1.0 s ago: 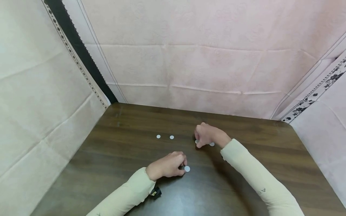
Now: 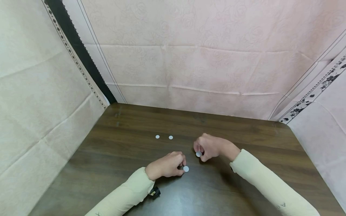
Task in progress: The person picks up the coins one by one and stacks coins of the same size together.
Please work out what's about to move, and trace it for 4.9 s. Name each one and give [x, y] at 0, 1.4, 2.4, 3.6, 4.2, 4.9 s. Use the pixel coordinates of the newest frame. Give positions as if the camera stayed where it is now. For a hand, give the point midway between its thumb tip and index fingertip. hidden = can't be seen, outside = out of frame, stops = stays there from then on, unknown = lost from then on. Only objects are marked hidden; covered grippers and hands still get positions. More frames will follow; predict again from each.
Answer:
large silver coin: [198, 154] [201, 168] stops
left hand: [182, 170] [184, 170] [195, 172] [198, 171] stops
right hand: [198, 156] [200, 169] [201, 171] [215, 148] [212, 145] [212, 144]

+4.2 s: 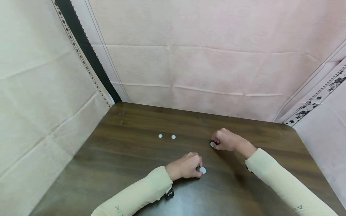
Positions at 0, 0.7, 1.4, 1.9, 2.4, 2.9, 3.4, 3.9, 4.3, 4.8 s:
large silver coin: [213, 144] [212, 144] [213, 149] [210, 159] [208, 167] [206, 170] stops
right hand: [214, 146] [214, 144] [213, 151] [209, 161] [208, 169] [206, 172] [204, 172] stops

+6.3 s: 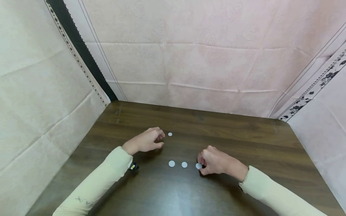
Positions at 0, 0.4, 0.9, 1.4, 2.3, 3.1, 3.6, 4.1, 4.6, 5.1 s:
small silver coin: [157, 134] [157, 134] [157, 134] [158, 133] [158, 133] [156, 143] [155, 154] [156, 160] stops
left hand: [162, 141] [155, 134] [154, 134] [156, 134] [156, 134] [154, 145] [153, 156] [153, 161] stops

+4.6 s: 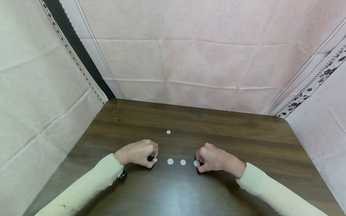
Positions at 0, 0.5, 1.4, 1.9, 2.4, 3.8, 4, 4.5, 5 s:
small silver coin: [169, 132] [169, 132] [169, 132] [169, 132] [168, 132] [168, 140] [168, 142] [166, 150] [162, 156]
right hand: [197, 165] [197, 165] [180, 141] [170, 134] [167, 133] [167, 142] [167, 143] [165, 151] [161, 157]

